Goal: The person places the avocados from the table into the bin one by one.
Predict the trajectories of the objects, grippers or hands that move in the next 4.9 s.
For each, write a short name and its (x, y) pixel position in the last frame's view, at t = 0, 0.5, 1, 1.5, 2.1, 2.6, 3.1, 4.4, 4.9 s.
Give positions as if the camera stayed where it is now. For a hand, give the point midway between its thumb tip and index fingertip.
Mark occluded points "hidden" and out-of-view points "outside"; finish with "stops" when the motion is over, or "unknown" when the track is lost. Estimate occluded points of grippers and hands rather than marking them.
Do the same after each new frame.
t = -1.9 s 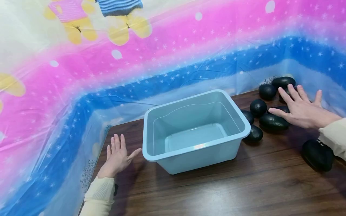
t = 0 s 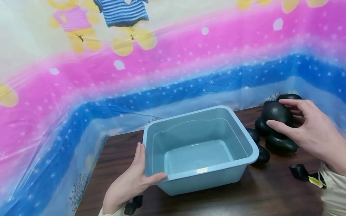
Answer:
dark avocado: (277, 116) (249, 121) (234, 133) (230, 138) (223, 154) stops
dark avocado: (281, 144) (281, 144) (281, 144) (281, 144) (281, 144) (281, 144) (281, 144) (276, 139) (271, 118)
left hand: (152, 154) (152, 154) (152, 154) (152, 154) (153, 154) (153, 153) (157, 149) (155, 152) (155, 153)
right hand: (265, 112) (237, 118) (221, 132) (217, 136) (217, 136) (232, 121) (259, 116) (265, 137) (262, 114)

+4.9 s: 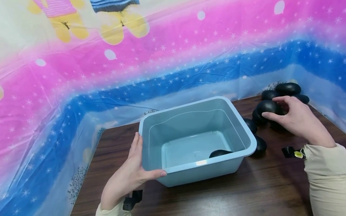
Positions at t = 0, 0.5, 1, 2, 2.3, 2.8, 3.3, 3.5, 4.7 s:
dark avocado: (270, 110) (265, 100) (248, 111) (227, 135) (227, 137) (215, 144) stops
right hand: (260, 106) (256, 99) (240, 110) (215, 133) (215, 134) (217, 130) (244, 106) (251, 105) (245, 137)

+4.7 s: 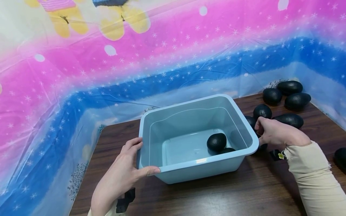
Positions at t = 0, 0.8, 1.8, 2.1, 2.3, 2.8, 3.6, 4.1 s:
dark avocado: (262, 143) (262, 143) (267, 102) (264, 98) (258, 99) (247, 107) (227, 125) (207, 145)
right hand: (246, 135) (246, 135) (261, 102) (258, 99) (253, 102) (244, 110) (223, 126) (220, 126)

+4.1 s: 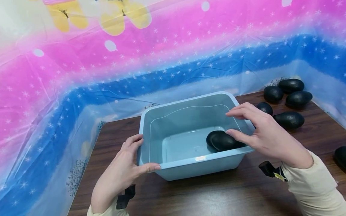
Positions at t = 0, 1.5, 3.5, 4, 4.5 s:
dark avocado: (253, 122) (253, 122) (252, 121) (253, 111) (253, 103)
right hand: (222, 124) (241, 109) (237, 121) (241, 109) (244, 102)

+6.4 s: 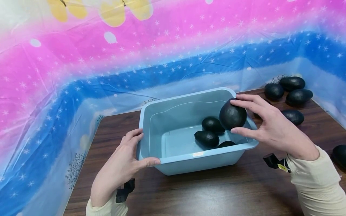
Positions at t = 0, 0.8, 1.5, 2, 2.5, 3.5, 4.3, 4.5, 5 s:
dark avocado: (233, 115) (219, 135) stops
dark avocado: (291, 117) (291, 117) (291, 117) (291, 117) (284, 116) (284, 117) (288, 95) (289, 94) (284, 90)
right hand: (226, 117) (232, 111) (263, 95) (270, 106) (273, 112) (276, 114) (282, 92) (281, 91) (277, 88)

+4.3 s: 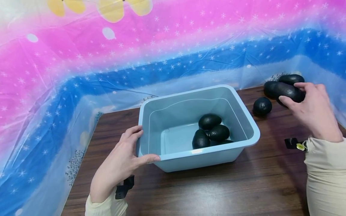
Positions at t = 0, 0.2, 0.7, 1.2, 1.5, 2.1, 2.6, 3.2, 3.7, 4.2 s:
dark avocado: (288, 93) (289, 92) (284, 88) (271, 91) (266, 95) (249, 108) (239, 116) (189, 141) stops
right hand: (281, 91) (280, 89) (277, 86) (265, 91) (261, 95) (245, 109) (233, 117) (236, 114) (244, 108) (268, 94)

